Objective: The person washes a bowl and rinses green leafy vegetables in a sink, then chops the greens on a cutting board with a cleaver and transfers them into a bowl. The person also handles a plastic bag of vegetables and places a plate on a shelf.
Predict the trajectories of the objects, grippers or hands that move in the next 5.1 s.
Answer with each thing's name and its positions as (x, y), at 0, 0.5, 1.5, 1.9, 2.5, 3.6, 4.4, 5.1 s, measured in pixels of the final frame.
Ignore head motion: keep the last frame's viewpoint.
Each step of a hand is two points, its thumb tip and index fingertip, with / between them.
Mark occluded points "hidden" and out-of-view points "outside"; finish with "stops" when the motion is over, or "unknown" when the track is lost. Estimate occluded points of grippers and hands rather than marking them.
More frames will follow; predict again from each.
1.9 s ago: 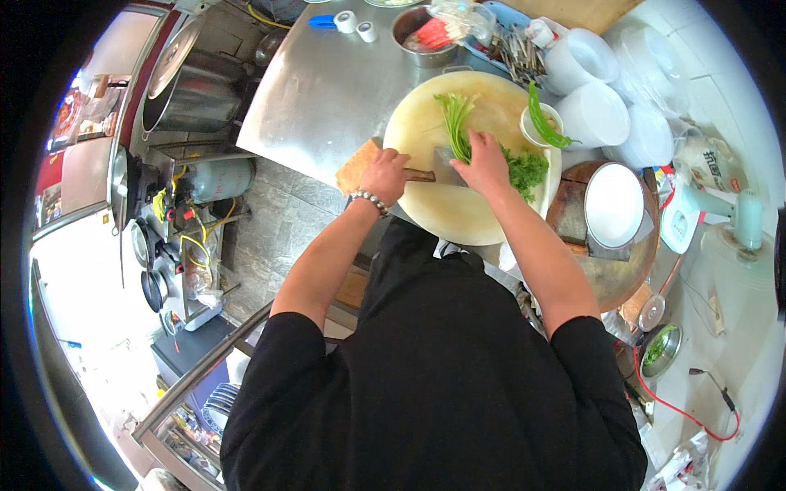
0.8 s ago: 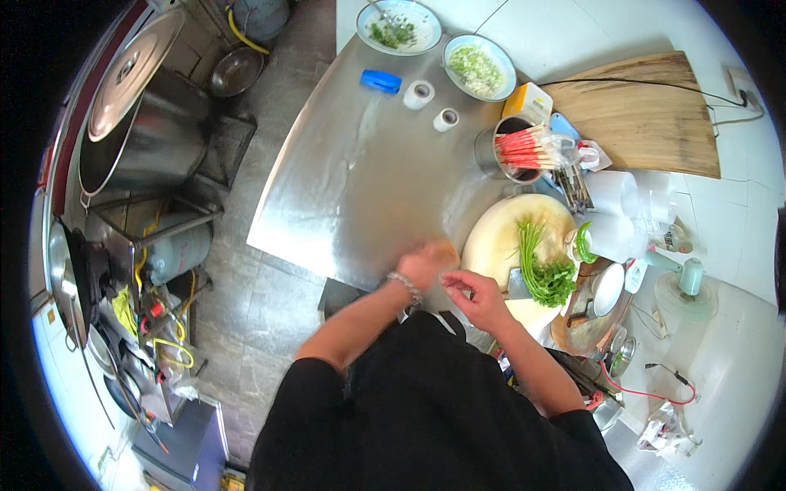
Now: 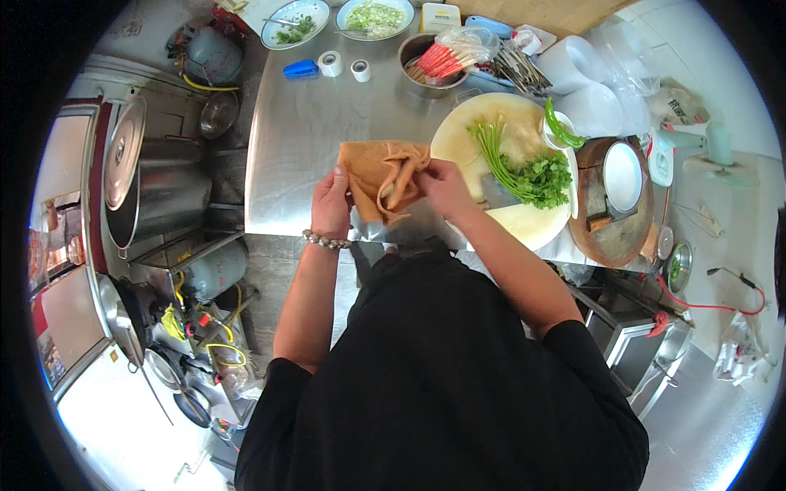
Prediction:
orange cloth: (383, 176) (393, 157) (373, 173) stops
cleaver with wooden handle: (494, 194) (494, 194) (485, 210) (478, 208) (482, 198) (422, 158) (423, 163) (431, 161)
bunch of cilantro: (523, 174) (523, 174) (509, 176) (513, 186) (512, 188) (510, 163) (524, 171) (516, 173)
left hand: (342, 165)/(360, 170) (415, 164)/(430, 187) (439, 230)/(441, 222) (431, 247)/(424, 235) (443, 220)/(441, 210) (402, 208)/(397, 203) (406, 212)/(400, 207) (414, 209)/(407, 207)
right hand: (413, 175)/(407, 165) (429, 163)/(408, 179) (516, 202)/(520, 180) (510, 220)/(517, 198) (499, 213)/(505, 205) (475, 165)/(490, 143) (475, 164)/(482, 156) (518, 163)/(523, 164)

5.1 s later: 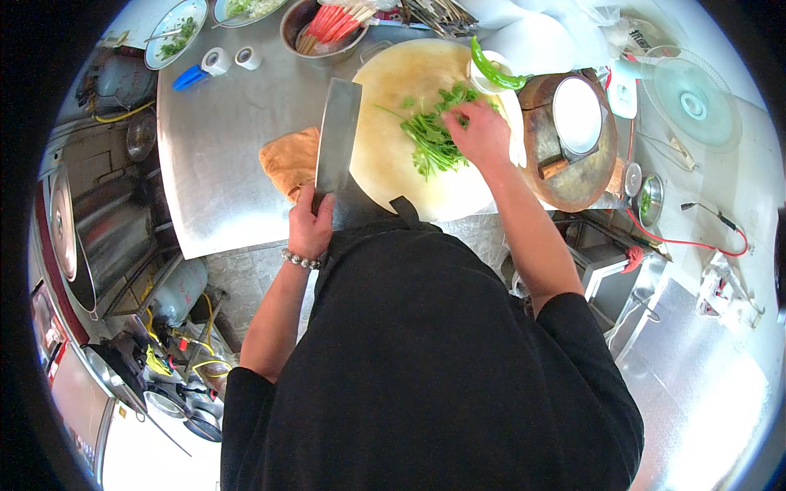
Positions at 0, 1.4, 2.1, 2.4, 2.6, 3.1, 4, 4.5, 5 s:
cleaver with wooden handle: (336, 141) (327, 143) (342, 141) (352, 138) (341, 141) (346, 142) (395, 138) (396, 140) (385, 138)
bunch of cilantro: (445, 130) (445, 131) (459, 126) (460, 129) (451, 132) (456, 126) (461, 129) (455, 135) (457, 139)
left hand: (331, 197)/(324, 196) (323, 201)/(320, 199) (336, 198)/(332, 198) (345, 196)/(342, 195) (340, 196)/(339, 195) (343, 198)/(341, 200) (362, 182)/(359, 170) stops
right hand: (444, 119)/(452, 118) (426, 134)/(430, 128) (428, 140)/(430, 140) (427, 136)/(418, 133) (440, 131)/(429, 126) (417, 143)/(421, 129) (417, 155)/(424, 124) (435, 173)/(436, 132) (421, 158)/(432, 143)

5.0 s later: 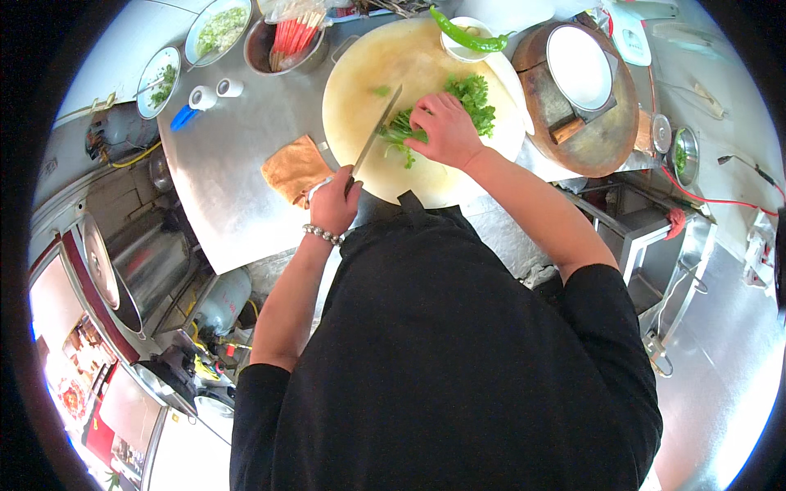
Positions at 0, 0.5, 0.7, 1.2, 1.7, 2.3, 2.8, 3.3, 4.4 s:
cleaver with wooden handle: (373, 133) (369, 130) (375, 126) (387, 131) (390, 128) (391, 124) (388, 128) (395, 135) (402, 126)
left hand: (358, 186)/(352, 172) (357, 186)/(348, 174) (358, 182)/(349, 171) (368, 177)/(360, 168) (367, 174)/(360, 163) (365, 172)/(356, 164) (368, 179)/(361, 169) (377, 187)/(367, 181) (383, 173)/(374, 163)
right hand: (412, 146)/(418, 128) (400, 151)/(404, 138) (408, 152)/(415, 143) (408, 147)/(409, 138) (406, 147)/(410, 142) (408, 144)/(409, 139) (407, 148)/(410, 132) (409, 150)/(414, 143) (410, 148)/(415, 144)

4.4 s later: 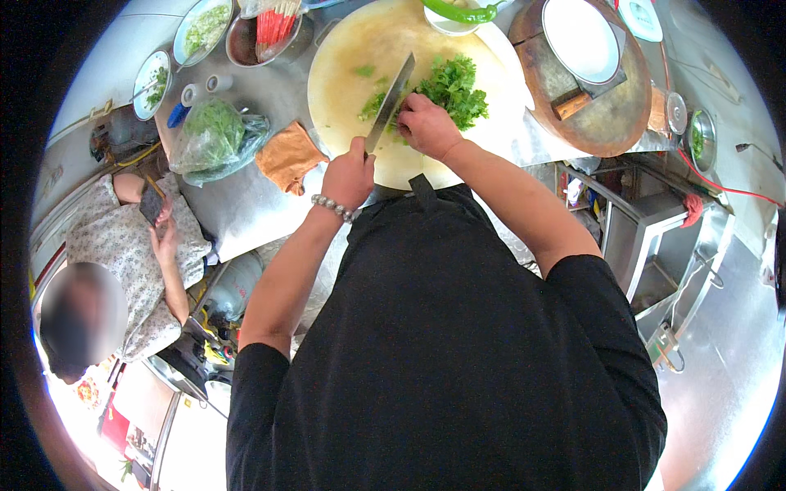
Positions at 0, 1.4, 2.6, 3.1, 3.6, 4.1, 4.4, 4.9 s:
cleaver with wooden handle: (388, 106) (394, 103) (397, 116) (388, 109) (400, 108) (410, 112) (397, 100) (407, 115)
left hand: (371, 156)/(362, 146) (378, 155)/(368, 142) (377, 173)/(366, 165) (373, 162)/(364, 151) (380, 162)/(372, 149) (385, 164)/(377, 152) (373, 153)/(364, 142) (386, 167)/(379, 156)
right hand: (401, 128)/(405, 124) (407, 130)/(411, 124) (414, 132)/(418, 126) (409, 127)/(412, 122) (409, 131)/(412, 120) (415, 134)/(421, 122) stops

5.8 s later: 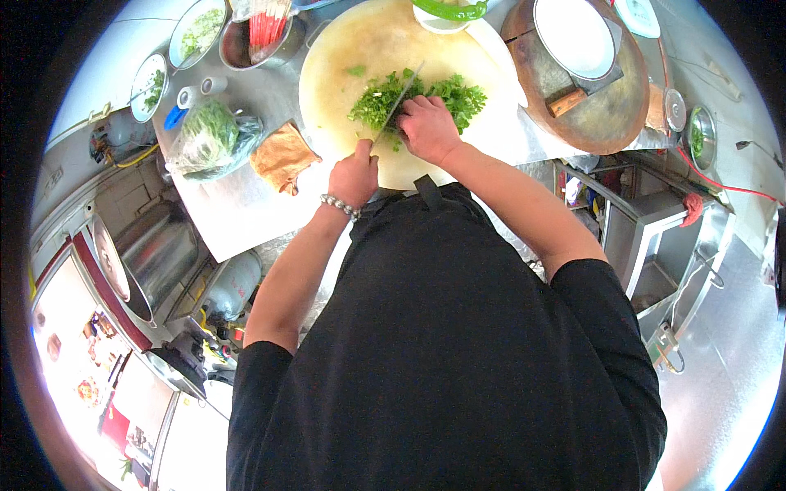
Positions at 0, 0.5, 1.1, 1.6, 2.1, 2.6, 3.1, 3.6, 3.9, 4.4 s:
cleaver with wooden handle: (397, 104) (394, 108) (400, 102) (403, 99) (402, 102) (414, 104) (415, 104) (417, 104) (406, 95) (414, 107)
bunch of cilantro: (420, 102) (410, 103) (413, 101) (415, 101) (414, 103) (406, 105) (407, 105) (405, 105) stops
left hand: (376, 158)/(367, 146) (375, 160)/(367, 149) (379, 154)/(370, 145) (384, 152)/(372, 143) (385, 153)/(375, 143) (391, 154)/(381, 143) (395, 158)/(384, 148) (397, 156)/(387, 144) (387, 150)/(375, 139) (394, 158)/(384, 147)
right hand: (408, 132)/(408, 127) (414, 124)/(408, 123) (422, 127)/(413, 126) (421, 125)/(419, 123) (422, 134)/(422, 126) (418, 134)/(417, 121) (421, 136)/(424, 128) (431, 140)/(435, 129) (421, 132)/(420, 118) (428, 129)/(428, 119)

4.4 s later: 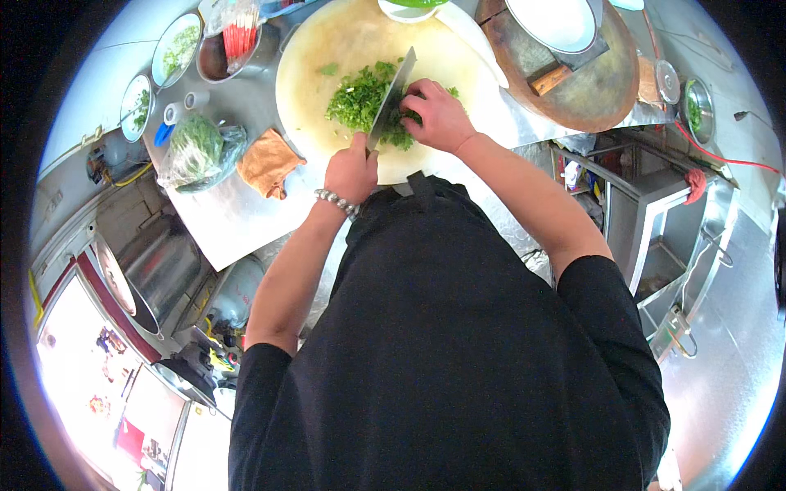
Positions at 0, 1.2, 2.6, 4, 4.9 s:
cleaver with wooden handle: (391, 99) (390, 95) (423, 102) (419, 104) (431, 102)
left hand: (375, 153)/(364, 143) (375, 156)/(364, 144) (400, 154)/(392, 141) (395, 159)/(387, 141) (407, 154)/(400, 139)
right hand: (406, 120)/(406, 110) (418, 124)/(414, 117) (436, 112)/(437, 109) (446, 125)/(447, 108) (460, 124)/(459, 117)

